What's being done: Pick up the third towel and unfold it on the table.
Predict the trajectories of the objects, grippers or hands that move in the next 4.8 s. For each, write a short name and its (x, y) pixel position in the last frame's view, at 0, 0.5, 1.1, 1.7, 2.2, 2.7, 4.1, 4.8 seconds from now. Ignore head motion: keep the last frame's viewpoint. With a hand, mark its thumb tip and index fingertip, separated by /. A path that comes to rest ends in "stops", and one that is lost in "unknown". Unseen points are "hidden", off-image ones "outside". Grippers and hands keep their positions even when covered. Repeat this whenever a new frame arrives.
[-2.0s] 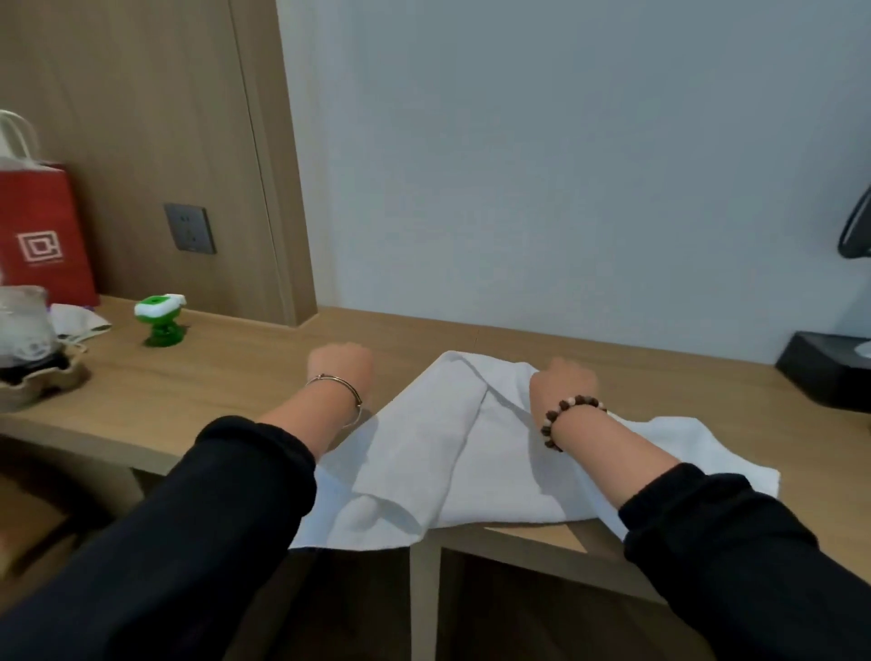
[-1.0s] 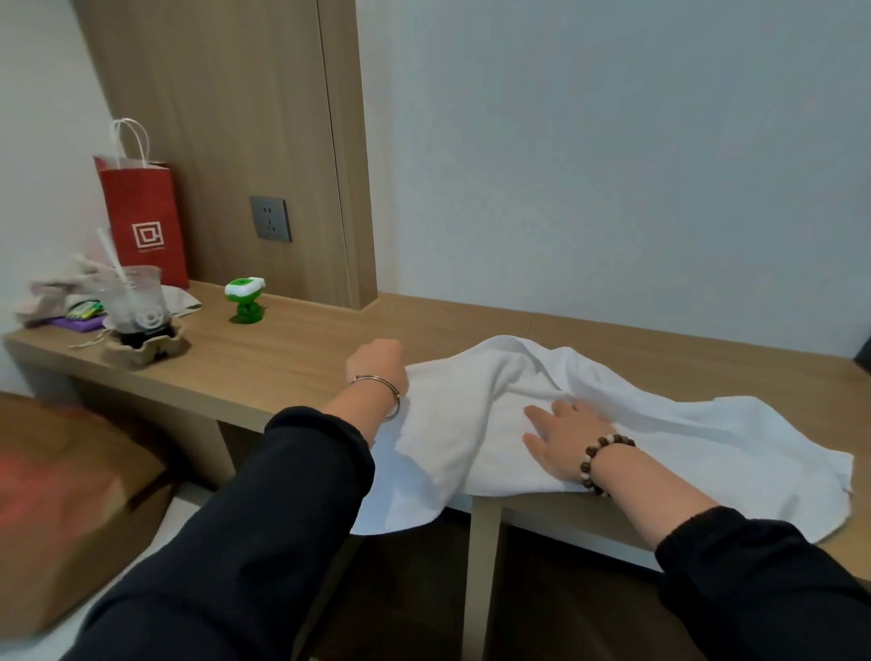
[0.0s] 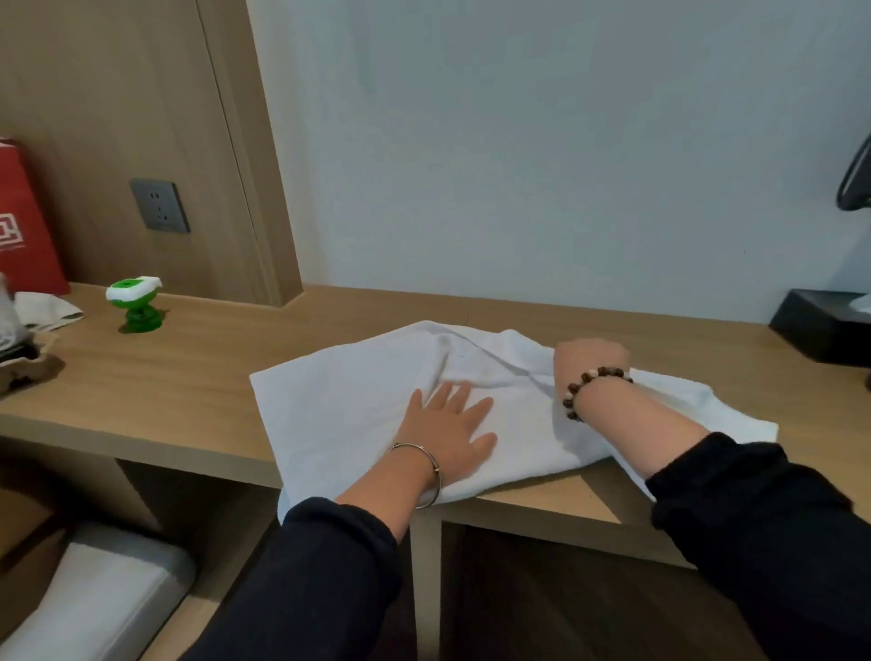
white towel: (490, 409) (472, 389) (430, 408) (418, 399) (438, 394) (449, 397) (472, 417) (498, 419)
left hand: (488, 429)/(489, 393) (461, 424)/(472, 399) (491, 424)/(478, 391) (486, 426)/(480, 391) (475, 420)/(474, 389) (477, 445)/(470, 443) (443, 431)/(433, 400) (438, 439)/(433, 398)
right hand: (579, 363)/(572, 377) (552, 351)/(541, 332) (541, 418)/(570, 414) (596, 307)/(614, 273) (660, 414)/(666, 419) (594, 468)/(572, 444) (593, 455)/(606, 419) (452, 355)/(466, 348)

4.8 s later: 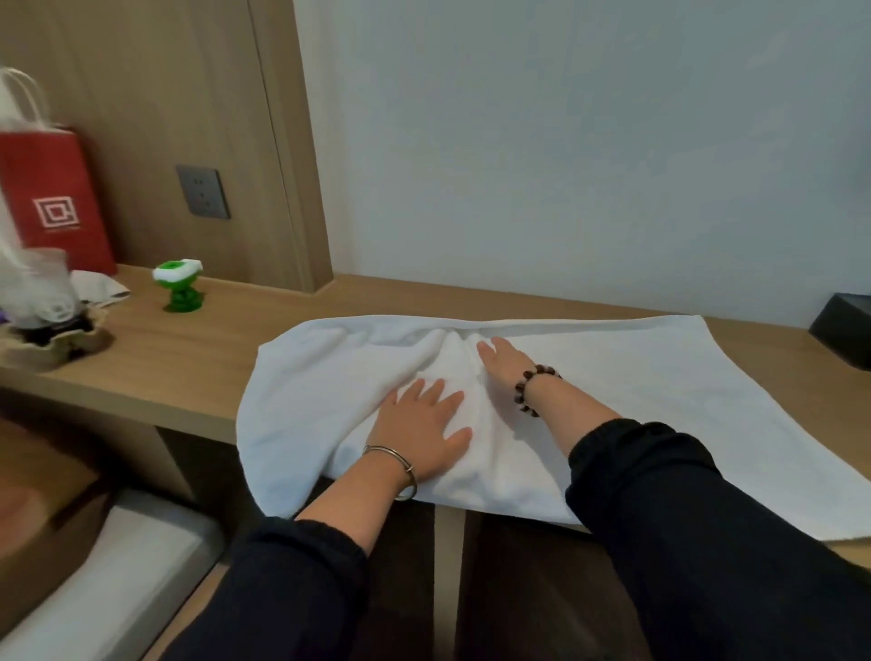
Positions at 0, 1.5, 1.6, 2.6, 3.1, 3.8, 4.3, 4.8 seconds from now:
white towel: (524, 409) (472, 395) (473, 398) (497, 399) stops
left hand: (464, 425)/(459, 386) (407, 364)/(393, 340) (413, 370)/(399, 346) (435, 380)/(436, 357) (499, 396)/(489, 365) (494, 393)/(486, 363) (442, 392)/(443, 385) (261, 402)/(252, 381)
right hand: (480, 344)/(493, 339) (447, 375)/(456, 349) (450, 374)/(456, 349) (603, 390)/(613, 370) (594, 364)/(598, 347) (600, 374)/(618, 356) (564, 384)/(577, 358) (396, 401)/(402, 372)

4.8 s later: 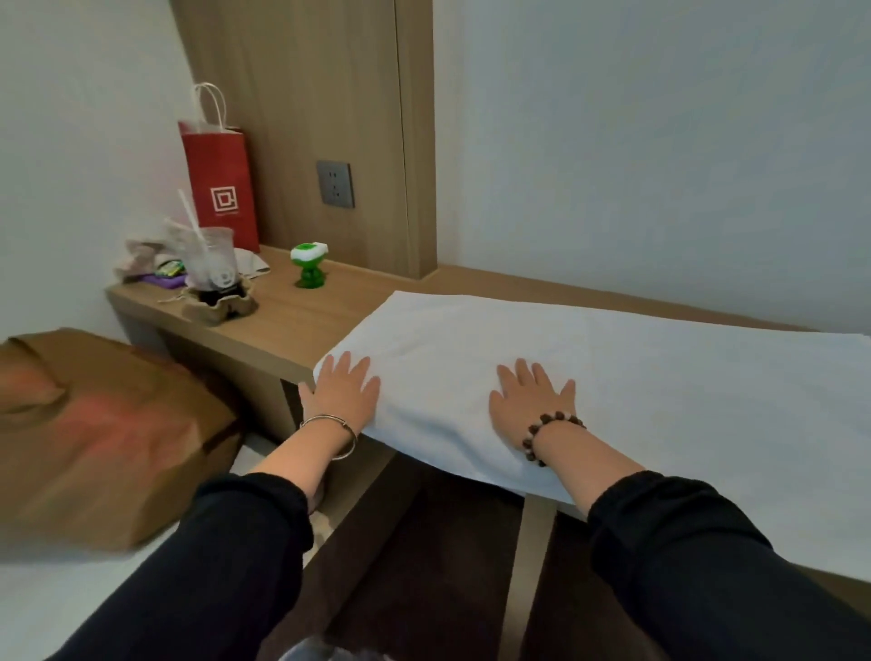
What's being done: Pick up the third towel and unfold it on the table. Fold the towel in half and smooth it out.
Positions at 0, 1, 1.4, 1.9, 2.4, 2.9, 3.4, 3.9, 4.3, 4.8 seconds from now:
white towel: (592, 402) (599, 391) (662, 413) (665, 417) (604, 458) (594, 466) (597, 467) (583, 470) (589, 469) (601, 460)
left hand: (374, 372)/(366, 353) (377, 333)/(370, 339) (629, 428)/(613, 434) (580, 424)/(594, 403) (559, 366)/(544, 371) (574, 388)/(570, 357) (575, 392)/(574, 359) (572, 390)/(571, 360) (565, 391)/(571, 359) (553, 393)/(552, 365)
right hand: (496, 387)/(503, 361) (522, 379)/(524, 362) (738, 333)/(729, 318) (645, 372)/(640, 392) (607, 391)/(619, 412) (749, 357)/(691, 350) (749, 379)/(724, 368) (806, 336)/(787, 361) (729, 361)/(730, 317) (662, 378)/(664, 349)

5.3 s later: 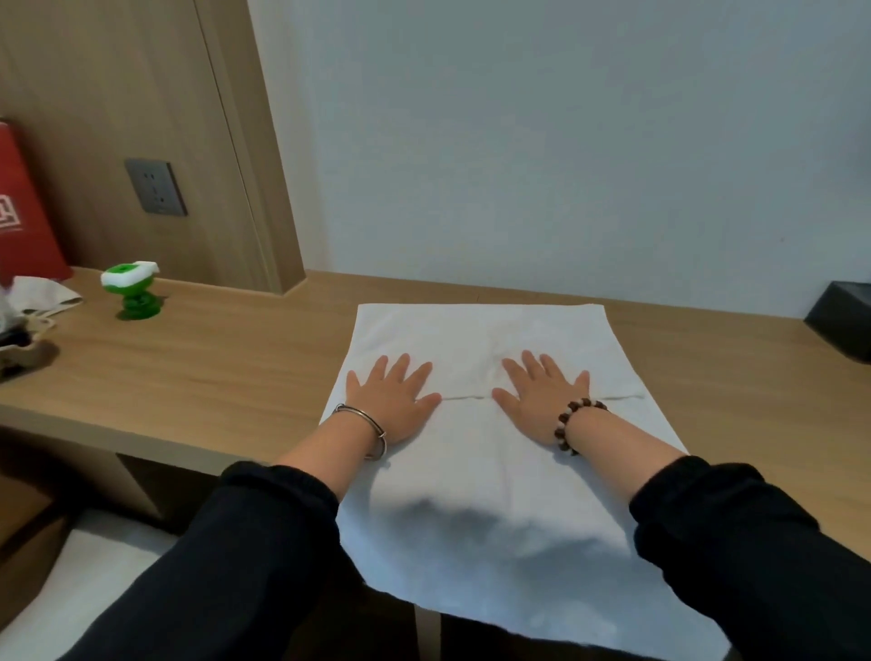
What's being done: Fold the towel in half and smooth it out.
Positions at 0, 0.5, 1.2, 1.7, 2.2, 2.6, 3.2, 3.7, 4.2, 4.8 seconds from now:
white towel: (490, 443) (487, 407) (488, 400) (493, 398) (496, 434) (494, 410) (492, 377) (498, 399) (498, 400) (495, 388)
left hand: (433, 391)/(427, 359) (440, 345)/(435, 330) (395, 331)/(407, 331) (359, 273)/(384, 263) (369, 426)/(386, 406) (405, 429)/(403, 390) (374, 365)/(406, 338) (331, 396)/(376, 362) (389, 461)/(405, 423) (351, 443)/(349, 403)
right hand: (495, 389)/(507, 357) (493, 349)/(507, 323) (572, 337)/(563, 339) (609, 273)/(582, 256) (585, 442)/(576, 419) (567, 428)/(564, 388) (605, 377)/(585, 357) (692, 397)/(656, 356) (554, 468)/(539, 428) (439, 460)/(425, 417)

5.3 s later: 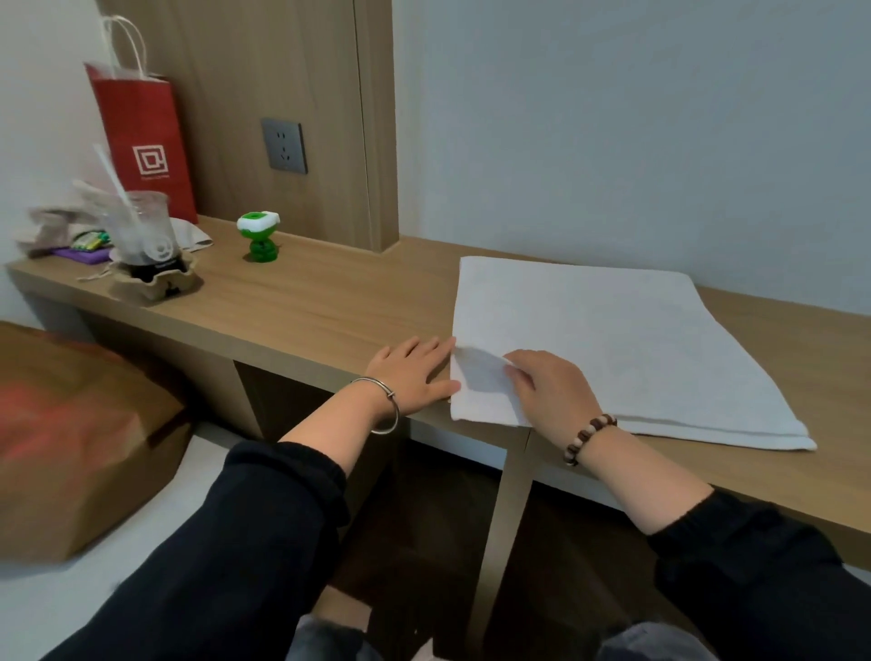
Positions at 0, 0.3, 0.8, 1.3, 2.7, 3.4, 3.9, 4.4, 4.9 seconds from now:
left hand: (456, 379)/(452, 335) (455, 378)/(458, 346) (455, 378)/(456, 346) (455, 380)/(455, 347) (449, 372)/(462, 348) (457, 350)/(475, 334) (492, 355)/(487, 332) (490, 354)/(487, 333) (549, 363)/(543, 332)
right hand: (508, 362)/(500, 370) (508, 390)/(497, 368) (494, 373)/(488, 364) (483, 425)/(473, 403) (495, 432)/(484, 413) (527, 391)/(504, 387) (576, 391)/(549, 387) (593, 415)/(578, 417) (633, 401)/(602, 382)

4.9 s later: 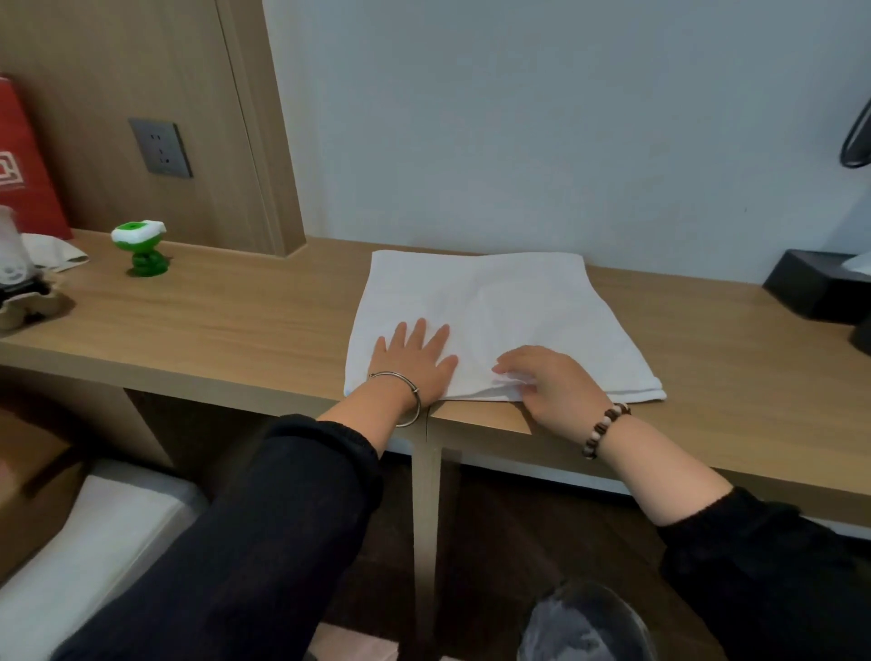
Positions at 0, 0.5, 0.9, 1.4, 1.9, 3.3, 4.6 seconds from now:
white towel: (487, 322) (489, 322) (482, 323) (464, 323) stops
left hand: (447, 351)/(442, 322) (447, 353)/(440, 326) (417, 348)/(418, 326) (476, 352)/(468, 327) (479, 357)/(466, 328) (475, 357)/(463, 328) (506, 385)/(506, 384)
right hand: (521, 378)/(494, 363) (555, 404)/(543, 403) (545, 395)/(515, 391) (519, 396)/(496, 391) (584, 383)/(568, 384) (619, 384)/(627, 402) (617, 365)/(621, 362)

